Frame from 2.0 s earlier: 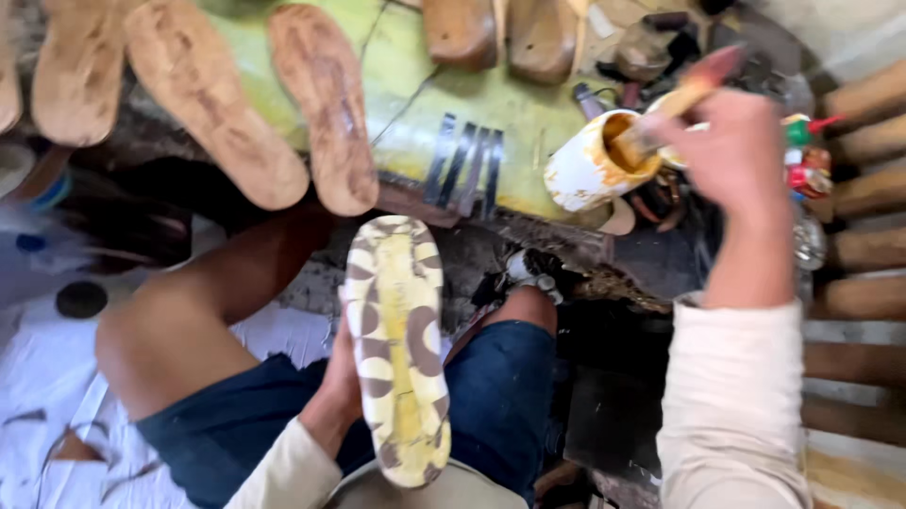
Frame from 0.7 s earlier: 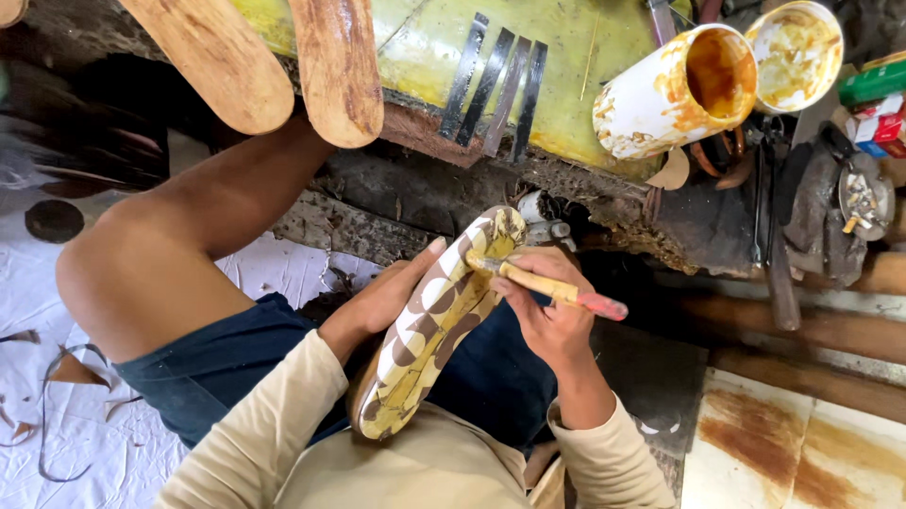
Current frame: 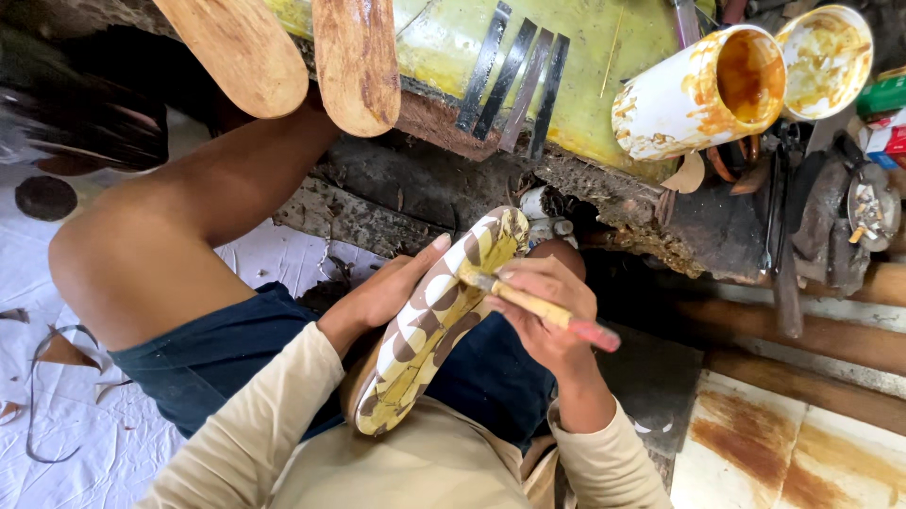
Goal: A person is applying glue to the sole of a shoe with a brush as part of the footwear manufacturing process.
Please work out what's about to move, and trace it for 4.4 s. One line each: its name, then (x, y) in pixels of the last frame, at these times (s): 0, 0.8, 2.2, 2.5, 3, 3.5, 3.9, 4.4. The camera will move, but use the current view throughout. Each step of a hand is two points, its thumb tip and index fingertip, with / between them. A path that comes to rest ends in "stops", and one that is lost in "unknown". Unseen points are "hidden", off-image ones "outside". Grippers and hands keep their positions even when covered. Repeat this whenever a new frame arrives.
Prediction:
brown and white patterned shoe on a wooden last: (436, 321) (430, 321) (422, 320) (410, 315) (422, 306) (427, 312) stops
wooden glue brush with red tip: (539, 307) (531, 297) (551, 293) outside (862, 95) (521, 264) (512, 266) (500, 305)
left hand: (450, 237)/(452, 298) (446, 236)/(446, 300) (457, 244)/(457, 285) (455, 263)/(479, 294) (390, 252)/(441, 261) (429, 244)/(456, 291) (423, 246)/(447, 291) (424, 248)/(446, 296)
right hand: (485, 290)/(501, 280) (483, 284)/(494, 271) (476, 311)/(484, 300) (891, 115)/(905, 105) (833, 108)/(840, 99) (478, 272)/(491, 256) (471, 272)/(487, 252) (454, 316)/(460, 303)

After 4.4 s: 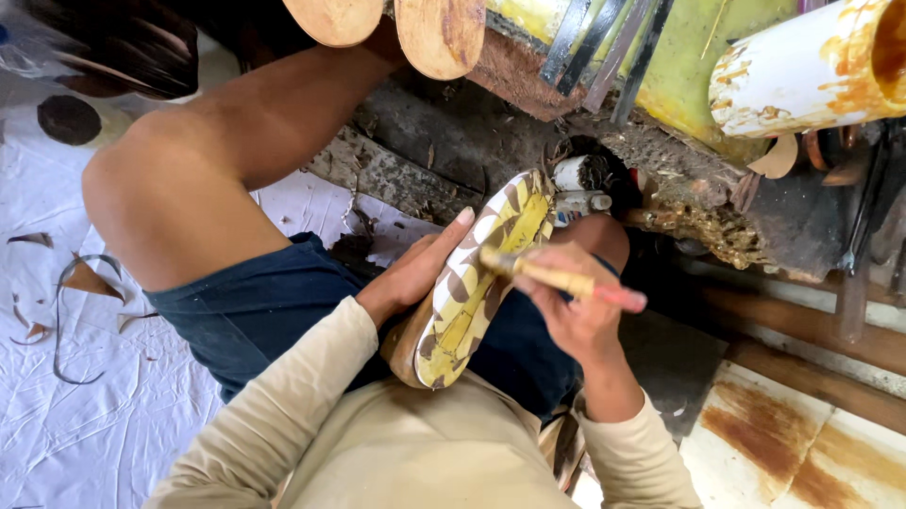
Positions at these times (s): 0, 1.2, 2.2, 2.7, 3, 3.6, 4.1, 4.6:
brown and white patterned shoe on a wooden last: (477, 280) (479, 272) (472, 268) (453, 262) (476, 257) (482, 250) (486, 260) (492, 266)
wooden glue brush with red tip: (561, 279) (533, 319) (490, 325) outside outside (542, 281) (542, 303) (540, 362)
left hand: (492, 210)/(497, 263) (486, 204)/(495, 260) (482, 201)/(488, 254) (441, 219)/(482, 237) (438, 212)/(489, 232) (471, 203)/(481, 245) (473, 207)/(482, 243) (485, 213)/(490, 248)
right hand: (509, 285)/(516, 272) (485, 309)/(500, 281) (468, 321)/(463, 310) outside outside (502, 296)/(510, 278) (493, 304)/(506, 282) (486, 355)/(483, 340)

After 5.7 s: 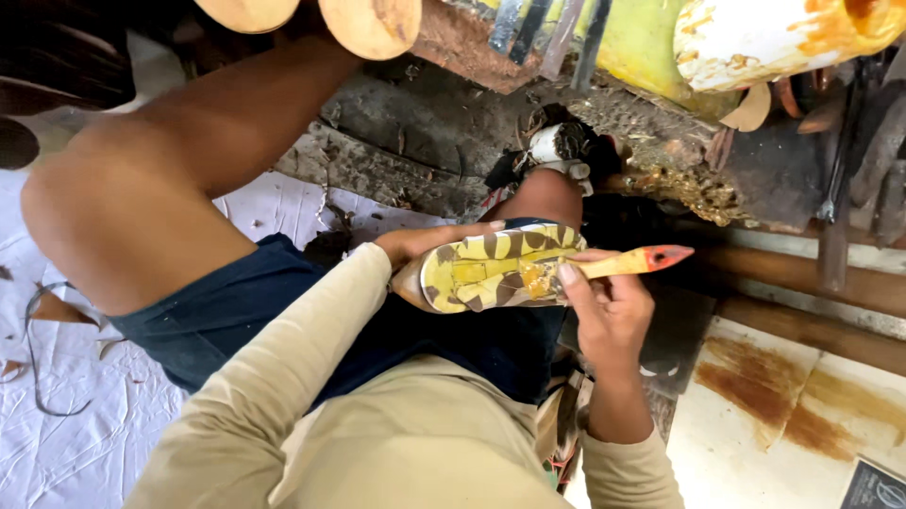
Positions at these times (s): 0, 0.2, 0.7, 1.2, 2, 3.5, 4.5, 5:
brown and white patterned shoe on a wooden last: (498, 267) (505, 267) (489, 255) (496, 244) (500, 247) (518, 238) stops
wooden glue brush with red tip: (609, 266) (585, 258) (576, 228) (530, 226) (541, 221) (520, 234) (506, 231) (541, 235)
left hand: (506, 234)/(511, 270) (514, 226)/(517, 264) (478, 205)/(486, 252) (410, 182)/(434, 215) (428, 174)/(447, 213) (445, 172)/(452, 224) stops
right hand: (572, 272)/(577, 260) (552, 260)/(560, 253) (542, 234)/(543, 221) (483, 225)/(497, 207) (496, 224)/(501, 205) (463, 223)/(489, 240) (484, 230)/(486, 243) (492, 231)/(528, 236)

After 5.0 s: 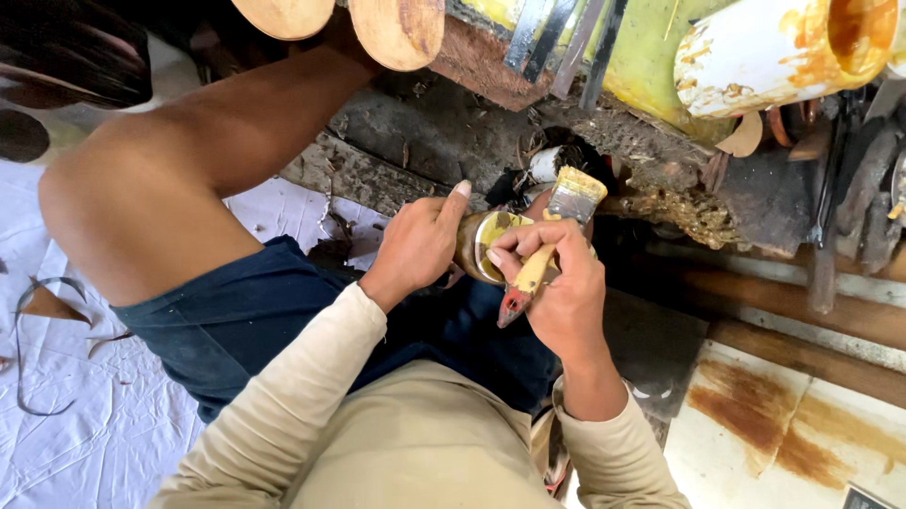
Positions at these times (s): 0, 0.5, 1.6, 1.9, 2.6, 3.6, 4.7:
brown and white patterned shoe on a wooden last: (527, 256) (512, 254) (523, 251) (525, 250) (523, 249) (522, 247) (485, 248)
wooden glue brush with red tip: (545, 252) (656, 271) (559, 211) (571, 200) (559, 243) (563, 247) outside
left hand: (459, 183)/(456, 243) (418, 190)/(435, 200) (448, 152)/(456, 157) (445, 150)/(456, 157) (443, 151)/(454, 158) (443, 148)/(455, 159) (465, 173)/(493, 174)
right hand: (498, 247)/(532, 253) (657, 266)/(607, 220) (508, 193)/(518, 181) (521, 188)/(517, 172) (518, 204)/(512, 202) (529, 208)/(521, 210) outside

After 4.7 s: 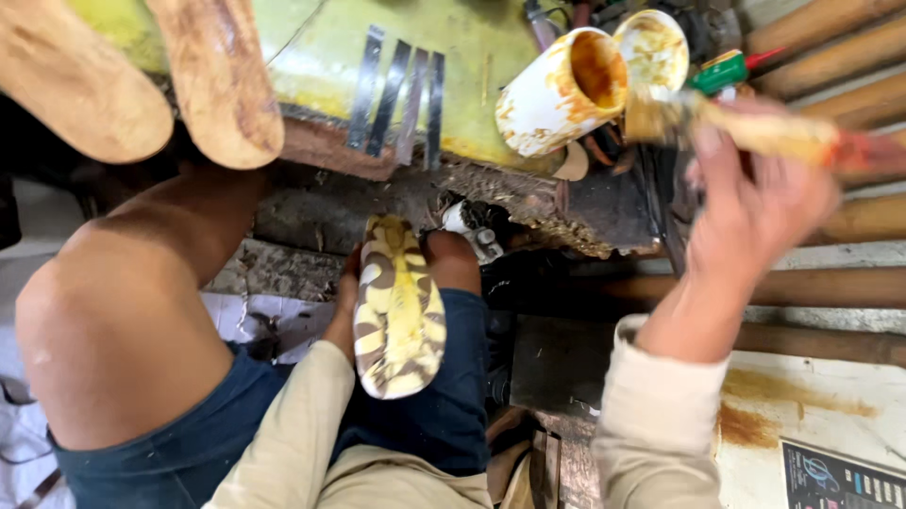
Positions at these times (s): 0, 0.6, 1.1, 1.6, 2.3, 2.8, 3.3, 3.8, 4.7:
brown and white patterned shoe on a wooden last: (398, 305) (376, 334) (381, 340) (381, 338) (386, 340) (388, 339) (391, 337) (393, 340) (394, 324)
wooden glue brush with red tip: (764, 136) (692, 78) (578, 239) (482, 273) (480, 296) (465, 336) (466, 285) (505, 304) (606, 203)
left hand: (360, 240)/(389, 236) (381, 260)/(404, 268) (383, 266)/(395, 278) (386, 274)/(384, 268) (387, 273)/(387, 267) (386, 272)/(384, 269) (389, 274)/(383, 271) (387, 272)/(387, 275) (377, 277)/(372, 252)
right hand: (723, 116)/(736, 102) (685, 78)/(698, 61) (608, 232)/(594, 210) (448, 271)/(459, 258) (434, 298)/(444, 289) (423, 334)/(434, 320) (451, 300)/(451, 269) (479, 350)/(459, 342) (593, 214)/(574, 201)

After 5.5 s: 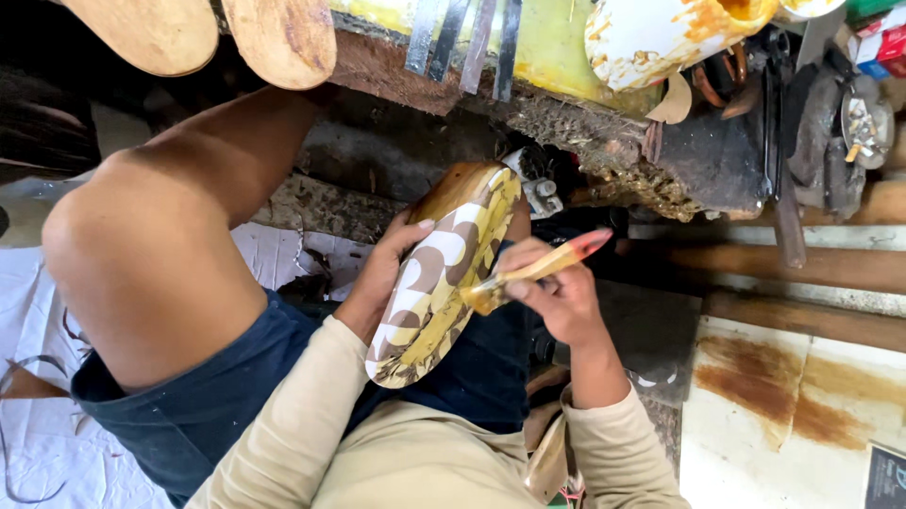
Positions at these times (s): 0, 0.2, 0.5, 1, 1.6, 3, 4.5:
wooden glue brush with red tip: (538, 269) (564, 262) (506, 262) (603, 246) (572, 222) (543, 253) hidden
right hand: (495, 290)/(497, 274) (553, 270)/(528, 268) (488, 281)/(475, 284) (600, 246)/(579, 236) (538, 222)/(536, 210) (507, 249)/(513, 238) unknown

